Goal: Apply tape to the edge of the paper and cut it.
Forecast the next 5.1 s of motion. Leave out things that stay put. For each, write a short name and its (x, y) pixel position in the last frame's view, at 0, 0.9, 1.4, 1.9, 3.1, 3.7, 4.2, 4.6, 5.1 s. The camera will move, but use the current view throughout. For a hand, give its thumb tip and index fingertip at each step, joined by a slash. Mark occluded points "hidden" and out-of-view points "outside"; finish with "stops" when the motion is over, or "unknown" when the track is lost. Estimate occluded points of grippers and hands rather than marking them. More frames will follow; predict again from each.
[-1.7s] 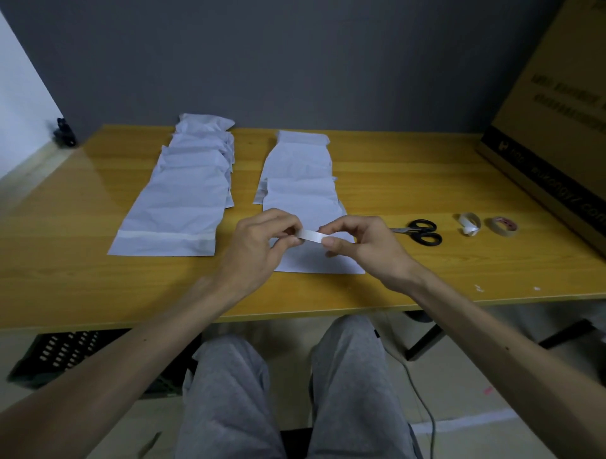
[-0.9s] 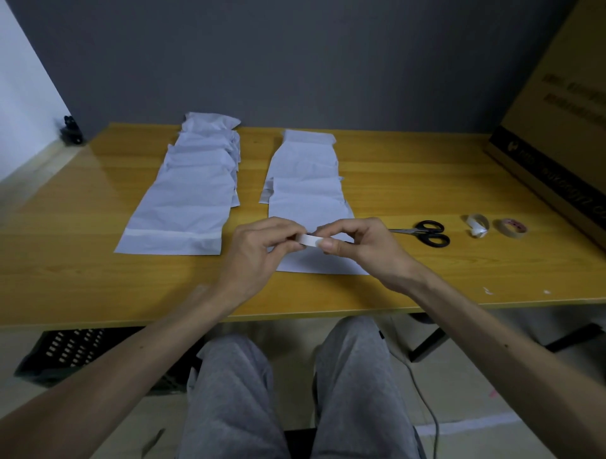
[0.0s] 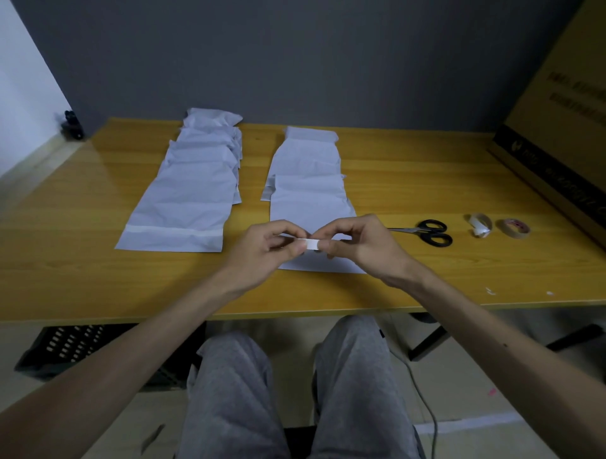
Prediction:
white tape roll: (312, 244) (315, 251) (314, 251) (321, 238) (320, 235) (318, 238) (335, 229) (321, 218) (319, 214)
left hand: (305, 244)/(310, 240) (308, 249)/(312, 252) (310, 251)/(314, 254) (306, 231)/(301, 234) (307, 231)/(303, 240) (301, 228)/(303, 240) (292, 224)/(290, 239) (305, 221)/(312, 242) (304, 233)/(309, 235)
right hand: (320, 244)/(313, 241) (317, 253)/(317, 249) (314, 250)/(320, 252) (323, 241)/(318, 235) (318, 237)/(311, 232) (320, 239)/(314, 236) (337, 232)/(332, 227) (324, 233)/(321, 223) (329, 217)/(327, 197)

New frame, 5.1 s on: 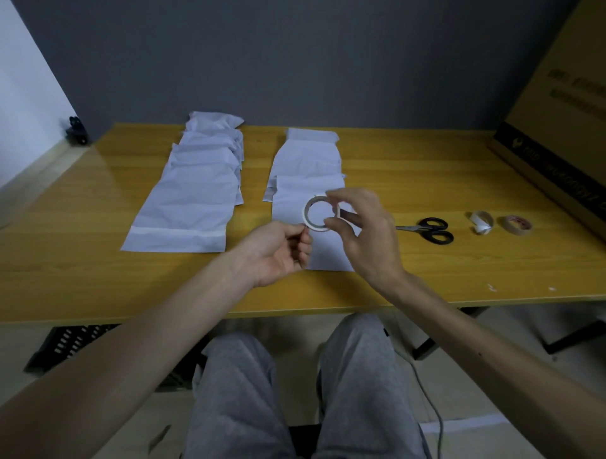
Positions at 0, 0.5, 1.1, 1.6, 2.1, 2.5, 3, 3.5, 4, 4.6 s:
white tape roll: (320, 213) (310, 200) (305, 225) (301, 222) (299, 232) (293, 236) (290, 238) stops
left hand: (306, 232)/(310, 234) (291, 207)/(291, 213) (273, 225)/(270, 236) (271, 217)/(264, 226) (280, 261)/(267, 249) (281, 263)/(268, 252) (279, 263)/(269, 256) (278, 262)/(268, 257) (278, 261)/(273, 247) (279, 265)/(279, 249)
right hand: (329, 216)/(327, 196) (317, 209)/(323, 185) (323, 220)/(304, 209) (314, 222)/(304, 205) (309, 232)/(300, 216) (302, 234)/(293, 220) (300, 235)/(289, 222) (296, 235)/(284, 225) (298, 234)/(280, 226) (295, 235)/(277, 222)

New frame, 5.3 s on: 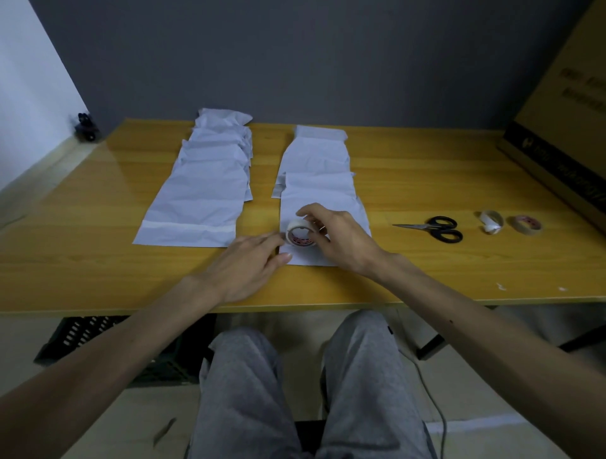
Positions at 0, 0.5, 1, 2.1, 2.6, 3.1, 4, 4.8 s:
white tape roll: (302, 233) (301, 234) (298, 234) (321, 236) (327, 237) (326, 237) (314, 237) (308, 235)
left hand: (291, 253)/(289, 243) (291, 255)/(292, 237) (296, 259)/(292, 233) (297, 264)/(290, 236) (291, 254)/(289, 237) (292, 255)/(288, 237) (290, 253)/(297, 233) (308, 255)/(299, 232)
right hand: (310, 229)/(299, 213) (305, 230)/(296, 221) (300, 233)/(294, 220) (329, 230)/(310, 219) (339, 231)/(316, 218) (334, 232)/(320, 225) (325, 235)/(302, 226) (318, 235)/(304, 219)

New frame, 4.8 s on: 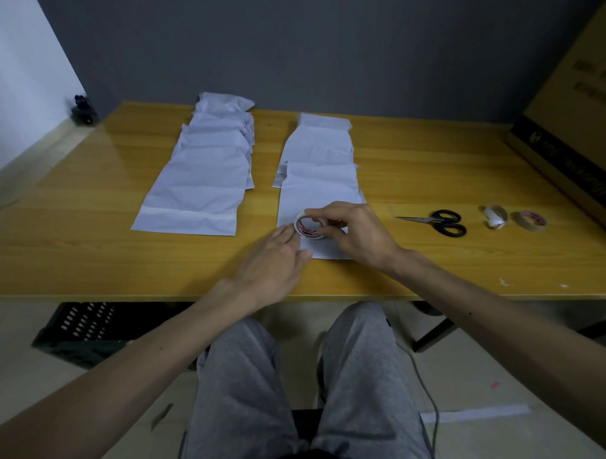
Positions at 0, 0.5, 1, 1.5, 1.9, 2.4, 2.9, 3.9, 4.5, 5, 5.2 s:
white tape roll: (311, 225) (313, 225) (318, 224) (322, 226) (337, 228) (356, 230) (362, 230) (357, 229) (351, 228) (344, 228) (340, 229)
left hand: (310, 246)/(301, 222) (312, 255)/(300, 225) (320, 260)/(302, 224) (322, 261)/(306, 227) (318, 257)/(304, 228) (319, 258)/(308, 228) (319, 258)/(309, 229) (321, 262)/(309, 229) (327, 257)/(308, 229) (326, 259)/(314, 227) (332, 252)/(313, 226)
right hand: (321, 225)/(307, 208) (325, 223)/(310, 209) (328, 223)/(319, 211) (336, 225)/(323, 210) (351, 226)/(337, 214) (371, 229)/(351, 219) (377, 228)/(355, 224) (371, 216)/(334, 213) (358, 219)/(337, 222) (350, 221)/(333, 220) (350, 224)/(328, 215)

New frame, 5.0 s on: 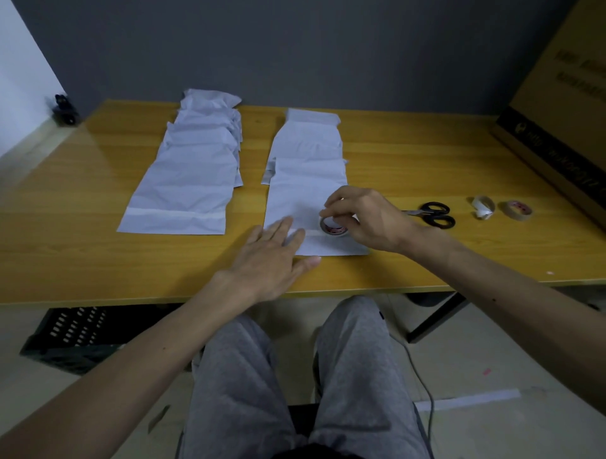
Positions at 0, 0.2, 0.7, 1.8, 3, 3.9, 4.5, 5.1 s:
white tape roll: (334, 223) (330, 224) (329, 222) (333, 220) (353, 221) (356, 222) stops
left hand: (317, 254)/(304, 223) (323, 248)/(303, 222) (326, 253)/(313, 221) (335, 251)/(321, 223) (327, 237)/(318, 219) (331, 235)/(330, 229) (331, 233)/(329, 232) (346, 248)/(339, 241)
right hand: (340, 216)/(323, 215) (340, 219)/(318, 210) (334, 217)/(325, 202) (345, 213)/(325, 203) (366, 215)/(344, 206) (363, 213)/(349, 207) (362, 216)/(347, 211) (356, 220)/(349, 210)

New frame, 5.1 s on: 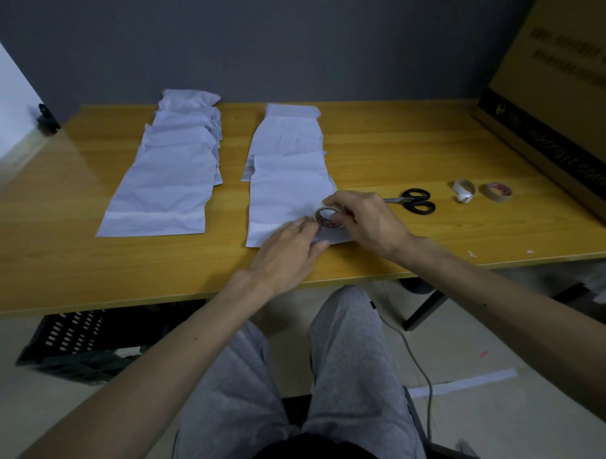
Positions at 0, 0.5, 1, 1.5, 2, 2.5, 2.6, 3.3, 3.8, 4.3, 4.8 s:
white tape roll: (330, 217) (329, 216) (329, 216) (330, 218) (340, 218) (352, 220) (352, 217) (354, 220) (357, 221) (359, 220) (354, 221)
left hand: (325, 239)/(319, 232) (331, 241)/(321, 212) (329, 246)/(318, 215) stops
right hand: (333, 211)/(327, 201) (332, 214)/(330, 193) (334, 214)/(330, 204) (339, 216)/(332, 209) (347, 216)/(339, 211) (361, 214)/(349, 209) (361, 210)/(348, 207) (362, 213)/(348, 206) (367, 214)/(351, 208) (364, 210)/(349, 213) (358, 213)/(340, 213)

